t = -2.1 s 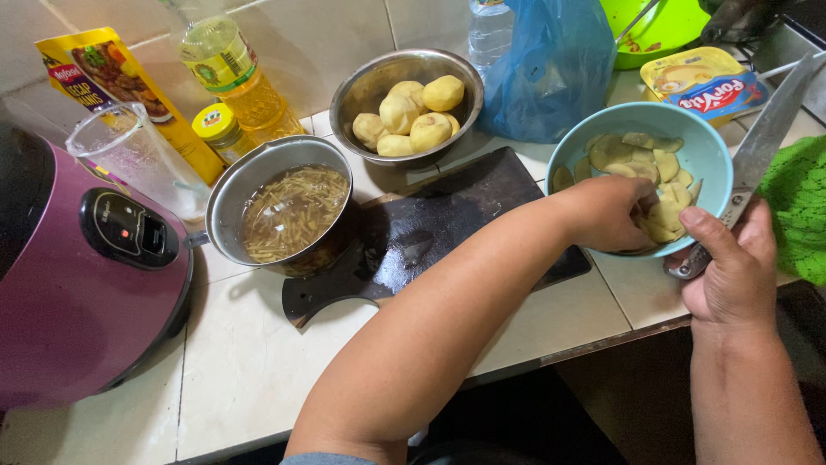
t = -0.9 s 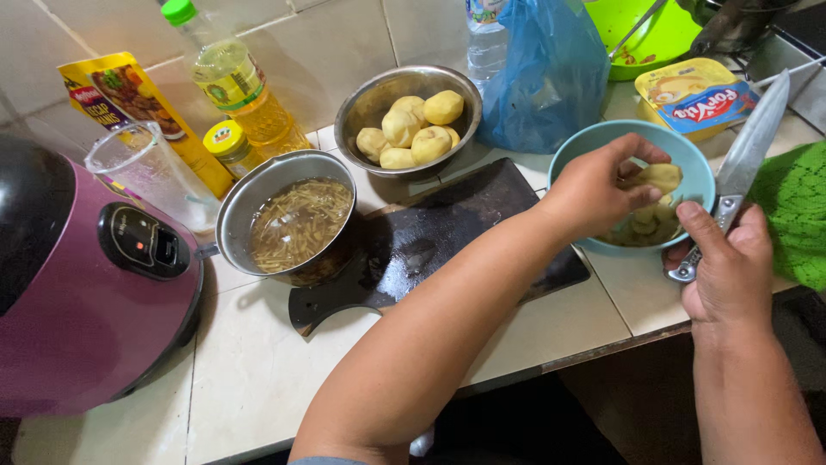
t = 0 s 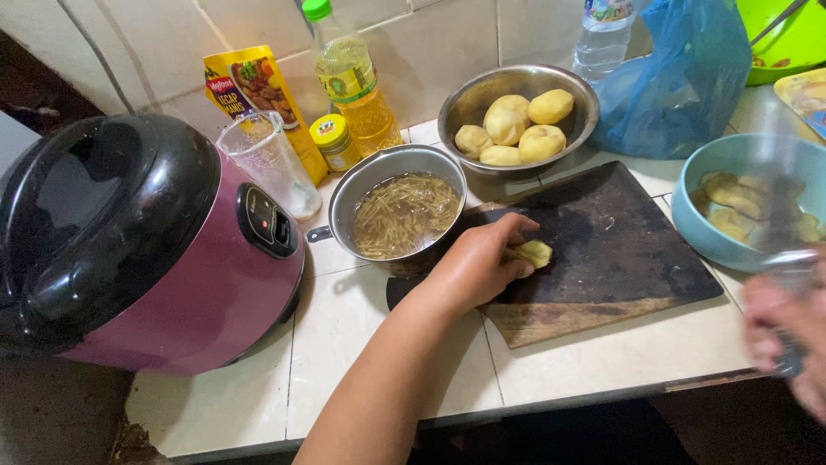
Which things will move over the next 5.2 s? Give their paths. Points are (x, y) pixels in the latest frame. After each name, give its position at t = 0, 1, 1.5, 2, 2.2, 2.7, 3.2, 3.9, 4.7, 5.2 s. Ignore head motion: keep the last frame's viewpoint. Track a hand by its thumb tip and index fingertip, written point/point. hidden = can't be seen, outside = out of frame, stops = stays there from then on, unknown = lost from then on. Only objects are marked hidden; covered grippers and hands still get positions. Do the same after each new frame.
kitchen knife with silver handle: (782, 245) (597, 282) (598, 285) (597, 297) (595, 301) (596, 304) (584, 315) (576, 307) stops
stack of potato slices: (529, 253) (528, 255) (527, 254) (521, 259) (520, 262) (520, 263) (518, 269) (517, 269) (514, 271) (508, 262)
left hand: (530, 272)/(534, 230) (528, 280)/(519, 237) (522, 278)/(516, 240) (524, 270)/(511, 242) (529, 270)/(515, 247) (522, 283)/(507, 248) (513, 275)/(517, 259) (512, 274)/(514, 264) (512, 278)/(516, 265) (522, 281)/(520, 267)
right hand: (732, 294)/(737, 268) (625, 327)/(617, 290) (620, 326)/(618, 291) (619, 332)/(619, 302) (616, 342)/(612, 307) (619, 346)/(614, 310) (601, 355)/(600, 321) (589, 346)/(582, 311) (591, 349)/(577, 311) (591, 346)/(577, 305)

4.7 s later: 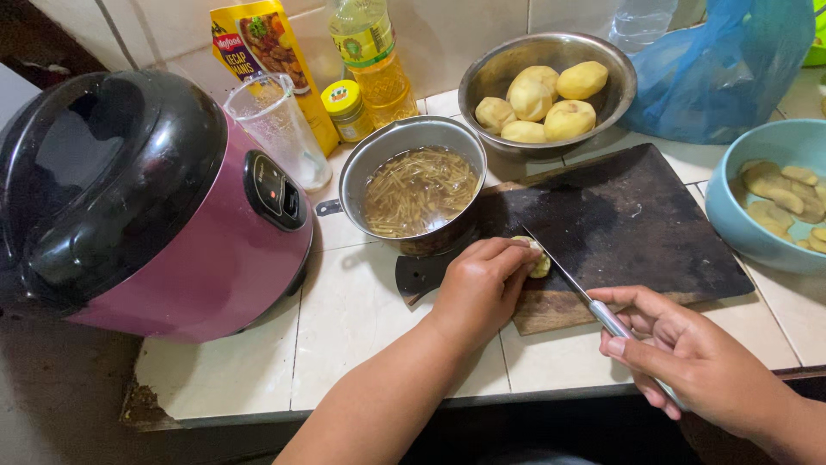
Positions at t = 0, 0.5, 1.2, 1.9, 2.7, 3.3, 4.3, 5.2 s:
kitchen knife with silver handle: (589, 300) (588, 298) (595, 292) (593, 290) (583, 285) (593, 287) (590, 282) (581, 276)
right hand: (609, 344)/(595, 303) (608, 341)/(594, 297) (623, 332)/(600, 291) (623, 330)/(601, 290) (611, 319)/(581, 279) (621, 327)/(600, 290) (614, 323)/(594, 283) (607, 315)/(586, 275)

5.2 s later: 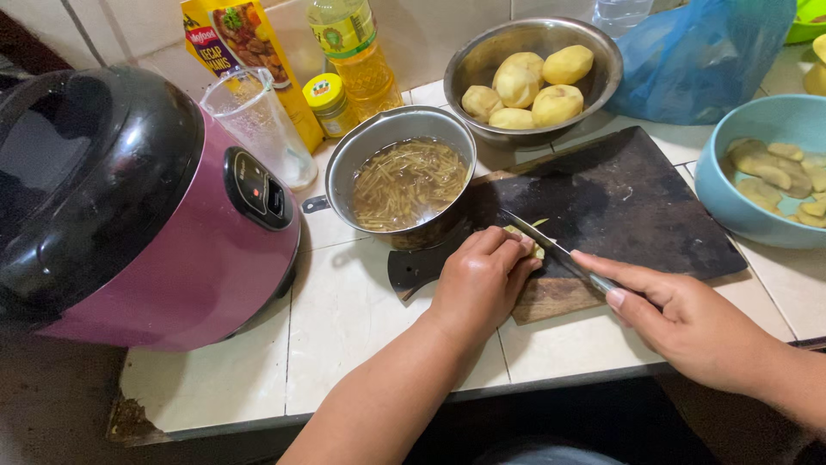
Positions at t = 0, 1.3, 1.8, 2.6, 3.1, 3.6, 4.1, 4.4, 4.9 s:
right hand: (605, 304)/(582, 265) (611, 316)/(588, 277) (617, 315)/(596, 274) (608, 311)/(587, 272) (596, 295)/(574, 259) (613, 315)/(584, 272) (609, 318)/(582, 273) (593, 309)/(566, 265) (598, 298)/(573, 259)

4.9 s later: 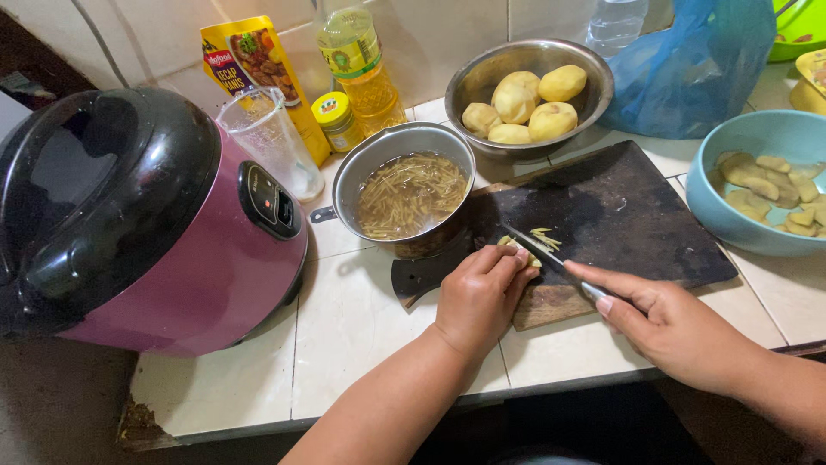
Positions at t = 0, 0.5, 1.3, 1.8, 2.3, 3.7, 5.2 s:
right hand: (591, 306)/(567, 269) (602, 322)/(573, 279) (600, 315)/(580, 278) (607, 325)/(583, 285) (581, 308)/(554, 272) (585, 305)/(556, 268) (586, 315)/(566, 278)

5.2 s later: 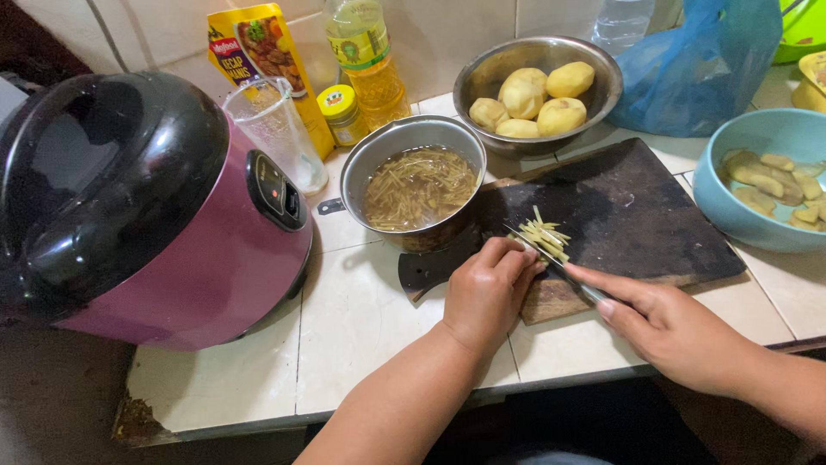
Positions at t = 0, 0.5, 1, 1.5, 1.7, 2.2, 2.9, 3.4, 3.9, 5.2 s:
right hand: (592, 311)/(572, 275) (612, 317)/(585, 278) (602, 313)/(576, 276) (598, 312)/(576, 277) (591, 294)/(567, 257) (603, 319)/(581, 282) (611, 311)/(590, 274) (607, 318)/(573, 277) (603, 318)/(574, 278) (611, 310)/(588, 271)

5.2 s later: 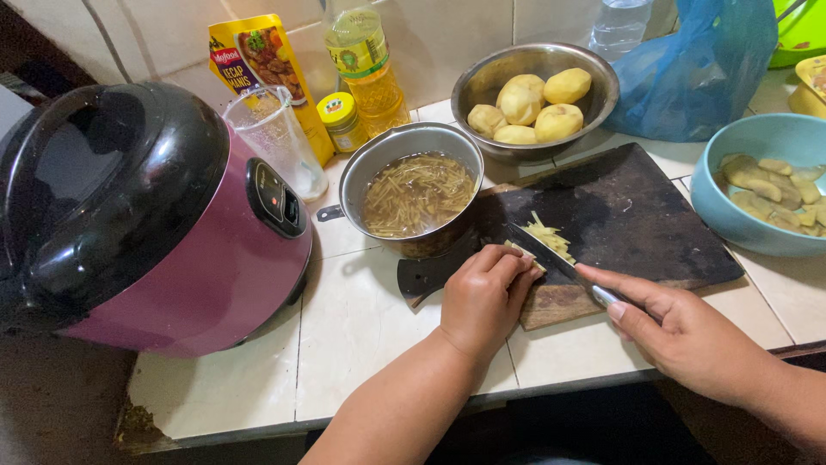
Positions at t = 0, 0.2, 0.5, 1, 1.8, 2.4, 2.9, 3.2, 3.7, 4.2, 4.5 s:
right hand: (607, 315)/(584, 276) (600, 320)/(574, 280) (594, 323)/(567, 283) (598, 324)/(571, 283) (595, 322)/(574, 285) (592, 319)/(572, 285) (597, 310)/(580, 277) (607, 304)/(590, 273) (610, 309)/(592, 276) (610, 311)/(590, 274) (603, 319)/(579, 278)

